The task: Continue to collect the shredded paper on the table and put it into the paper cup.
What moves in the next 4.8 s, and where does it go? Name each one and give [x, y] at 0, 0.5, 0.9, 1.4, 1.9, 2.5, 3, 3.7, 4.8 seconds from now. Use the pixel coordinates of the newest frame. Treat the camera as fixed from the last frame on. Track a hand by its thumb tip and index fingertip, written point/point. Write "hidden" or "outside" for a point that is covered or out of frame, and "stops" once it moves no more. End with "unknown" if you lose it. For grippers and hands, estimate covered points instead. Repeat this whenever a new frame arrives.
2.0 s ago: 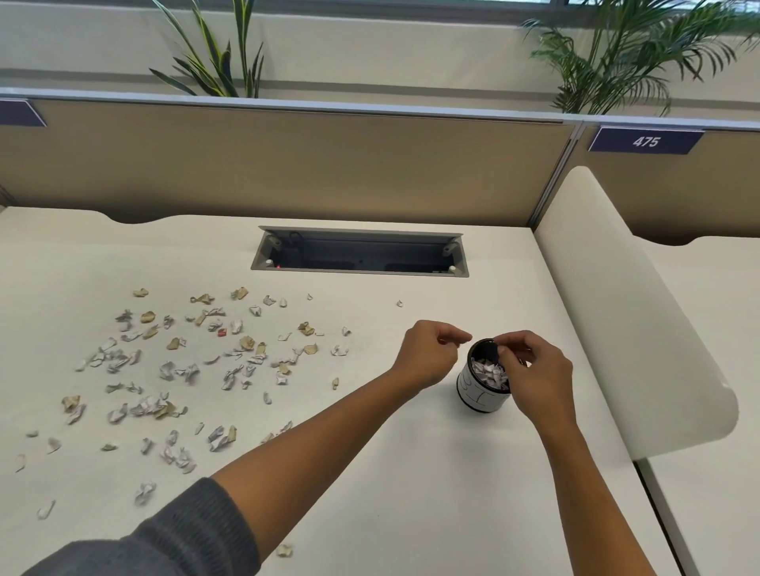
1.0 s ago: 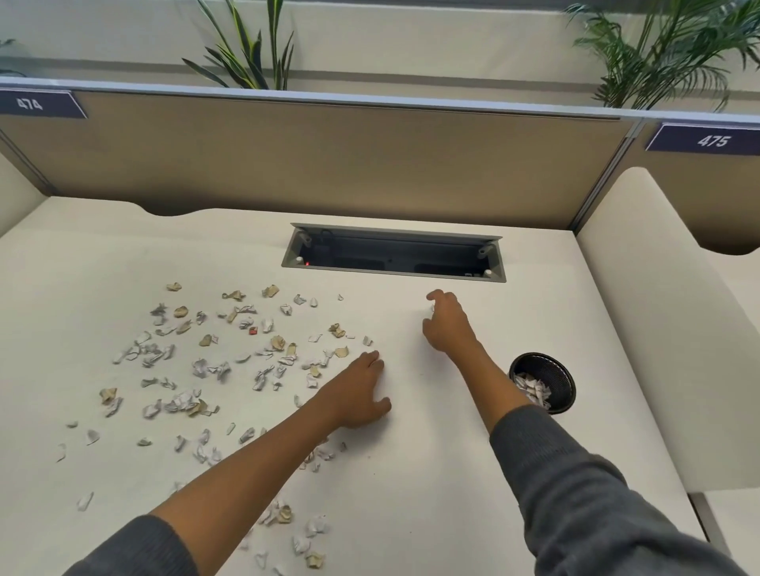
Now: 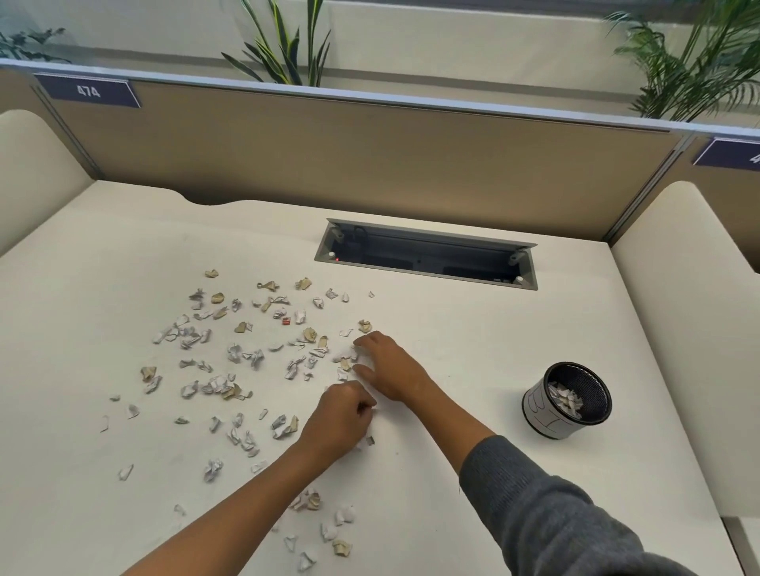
small pinch of paper scraps: [355, 355] [344, 370] [367, 388] [459, 382] [577, 394] hidden hidden hidden hidden
bunch of crumpled white paper scraps: hidden [340, 444] [340, 444] [340, 444] [340, 444] [340, 444] [340, 444] [340, 444] [326, 453]
left hand: [364, 403]/[373, 401] [327, 387]/[335, 383] [331, 385]/[338, 380] [368, 397]/[378, 394] [468, 397]/[475, 394] [557, 386]/[573, 366] [489, 407]/[509, 395] [330, 455]/[326, 419] [301, 452]/[311, 451]
right hand: [354, 366]/[355, 344] [349, 367]/[351, 367] [381, 385]/[371, 387] [470, 390]/[468, 389] [587, 385]/[584, 378] [615, 390]/[607, 379] [574, 390]/[564, 379] [406, 445]/[396, 436] [327, 447]/[333, 441]

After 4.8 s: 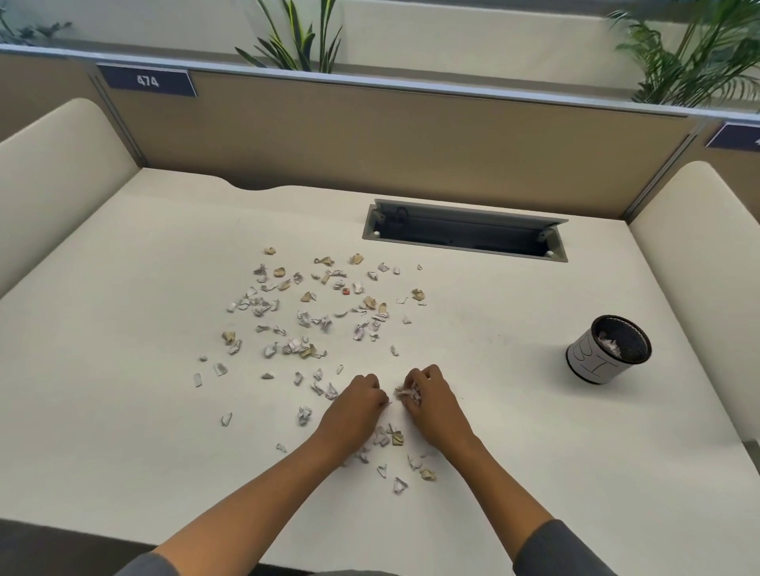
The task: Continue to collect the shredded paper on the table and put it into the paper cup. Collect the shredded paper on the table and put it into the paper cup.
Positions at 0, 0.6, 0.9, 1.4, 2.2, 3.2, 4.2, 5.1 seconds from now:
bunch of crumpled white paper scraps: [408, 394] [424, 391] [445, 400] [466, 410] [523, 392] [625, 336] hidden hidden
left hand: [381, 398]/[386, 399] [374, 392]/[386, 394] [407, 390]/[415, 390] [473, 394]/[478, 391] [440, 392]/[437, 369] [413, 392]/[424, 368] [409, 418]/[418, 391] [391, 442]/[395, 441]
right hand: [404, 393]/[407, 389] [431, 395]/[424, 391] [444, 384]/[441, 390] [455, 390]/[436, 377] [517, 374]/[507, 364] [624, 318]/[607, 307] [422, 466]/[422, 429] [422, 456]/[417, 456]

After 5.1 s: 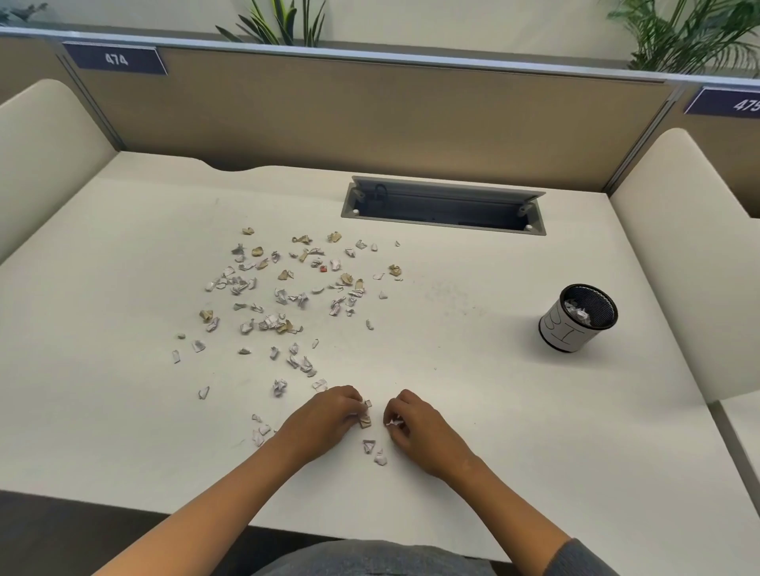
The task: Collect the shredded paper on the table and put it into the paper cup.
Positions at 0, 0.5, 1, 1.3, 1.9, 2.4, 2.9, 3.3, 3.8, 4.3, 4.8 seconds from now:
small bunch of white and tan paper scraps: [378, 449] [377, 447] [383, 428] [415, 397] [534, 318] [579, 309] hidden hidden hidden hidden hidden
pinch of crumpled paper scraps: [363, 414] [361, 408] [360, 406] [352, 397] [428, 366] [561, 308] [583, 298] hidden hidden hidden hidden
left hand: [362, 410]/[367, 410] [359, 405]/[367, 404] [351, 412]/[361, 409] [348, 398]/[354, 392] [425, 367]/[428, 358] [556, 311]/[555, 306] [583, 288]/[585, 280] [519, 312]/[532, 308] [415, 364]/[425, 359] [347, 386]/[353, 380] [326, 369]/[357, 373]
right hand: [392, 422]/[387, 423] [366, 471]/[362, 430] [385, 432]/[377, 433] [414, 402]/[413, 402] [539, 317]/[537, 317] [611, 295]/[602, 285] [625, 299]/[620, 289] [592, 307]/[587, 298] [451, 400]/[443, 400] [401, 451]/[398, 446] [368, 405]/[371, 407]

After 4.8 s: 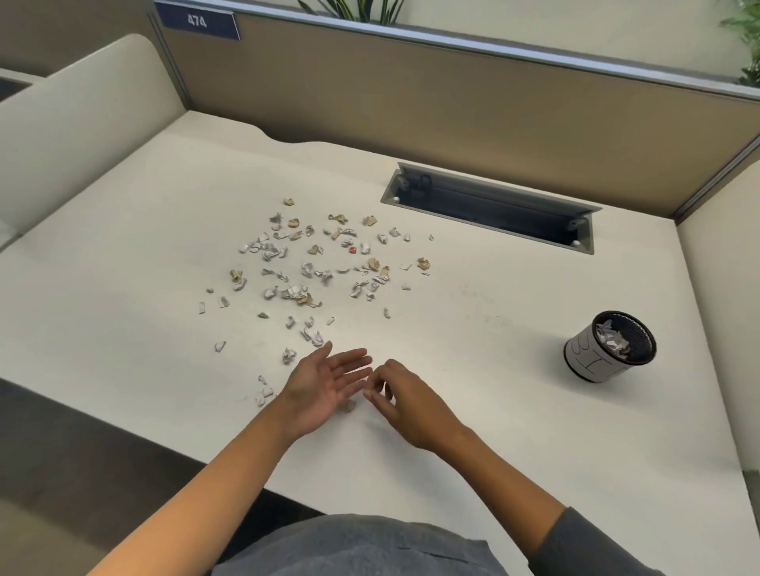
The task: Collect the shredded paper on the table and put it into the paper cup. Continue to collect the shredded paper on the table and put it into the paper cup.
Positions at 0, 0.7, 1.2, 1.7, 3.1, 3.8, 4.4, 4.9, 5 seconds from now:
handful of white and tan paper scraps: [341, 399] [341, 399] [332, 389] [318, 357] [240, 360] [268, 357] [357, 355] [444, 357] [469, 358]
left hand: [335, 346]/[365, 357] [289, 333]/[322, 330] [273, 332]/[305, 330] [294, 339]/[319, 339] [237, 332]/[255, 328] [269, 332]/[287, 330] [366, 339]/[379, 332] [465, 336]/[486, 341] [490, 337]/[511, 343]
right hand: [368, 390]/[371, 393] [344, 394]/[363, 367] [316, 389]/[321, 382] [315, 356]/[313, 354] [300, 346]/[303, 314] [361, 349]/[355, 351] [363, 335]/[354, 329] [510, 337]/[499, 323] [536, 341]/[527, 327]

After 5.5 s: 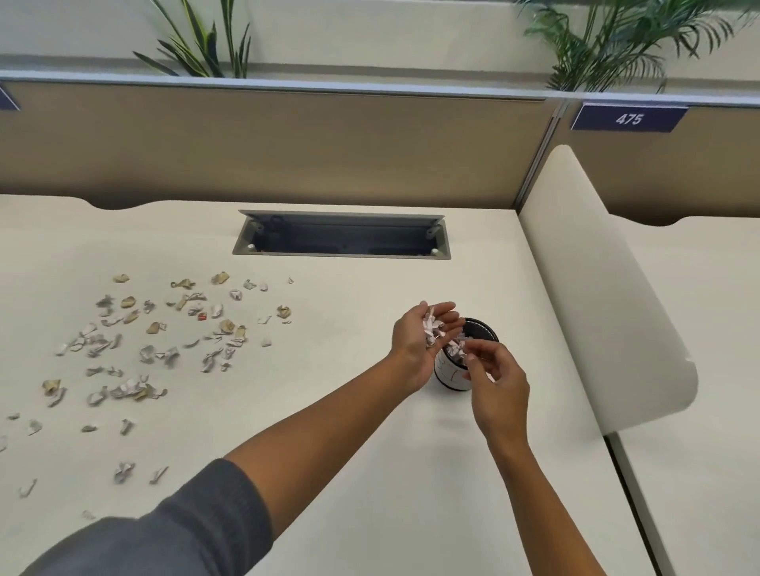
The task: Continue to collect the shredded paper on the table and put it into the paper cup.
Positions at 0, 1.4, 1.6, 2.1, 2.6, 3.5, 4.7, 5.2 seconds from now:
handful of crumpled paper scraps: [123, 472] [123, 472] [123, 472] [123, 472] [123, 472] [140, 465] [137, 411] [126, 433]
left hand: [427, 307]/[457, 311] [322, 364]/[340, 357] [264, 393]/[283, 385] [88, 470]/[101, 440] [118, 541]/[84, 494] [106, 516]/[112, 511] [14, 476]/outside [38, 478]/[26, 494]
right hand: [472, 354]/[467, 343] [358, 381]/[346, 374] [298, 394]/[285, 389] [162, 504]/[173, 457] [129, 505]/[131, 455] [134, 469]/[134, 469] [99, 436]/[128, 416] [114, 446]/[107, 445]

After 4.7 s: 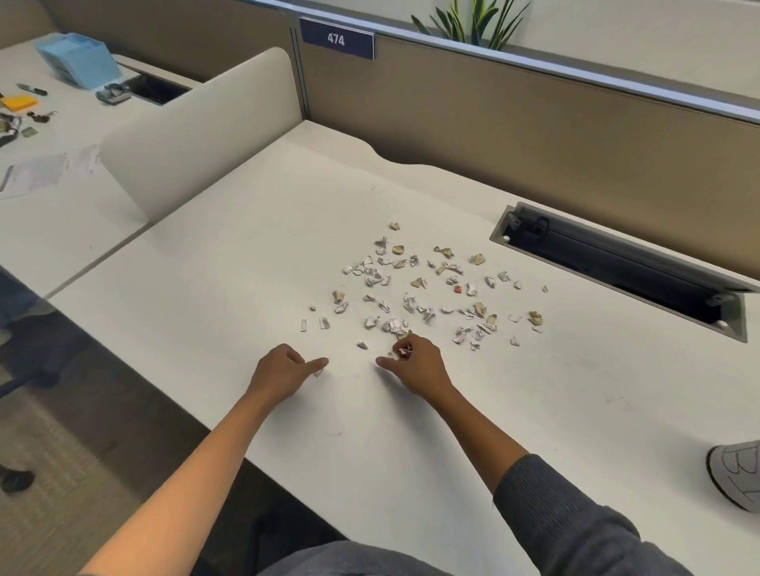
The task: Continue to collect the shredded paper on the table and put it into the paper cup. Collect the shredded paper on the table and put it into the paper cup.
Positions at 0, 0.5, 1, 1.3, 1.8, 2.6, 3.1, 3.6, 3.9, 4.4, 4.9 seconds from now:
handful of crumpled paper scraps: [404, 352] [394, 365] [423, 390] [440, 405] [536, 422] [713, 458] outside hidden hidden hidden hidden
left hand: [323, 359]/[301, 368] [330, 368]/[322, 376] [340, 380]/[335, 388] [399, 378]/[402, 387] [541, 406]/[564, 414] [575, 459]/[570, 412] [575, 468]/[574, 409] [560, 458]/[568, 409] [518, 383]/[528, 360] [480, 343]/[496, 318] [454, 330]/[461, 339]
right hand: [379, 359]/[395, 352] [386, 372]/[383, 369] [413, 385]/[414, 381] [436, 393]/[430, 390] [532, 409]/[533, 402] [721, 437]/[724, 431] outside outside [655, 371]/[650, 361] [520, 337]/[538, 310] [479, 335]/[482, 313]

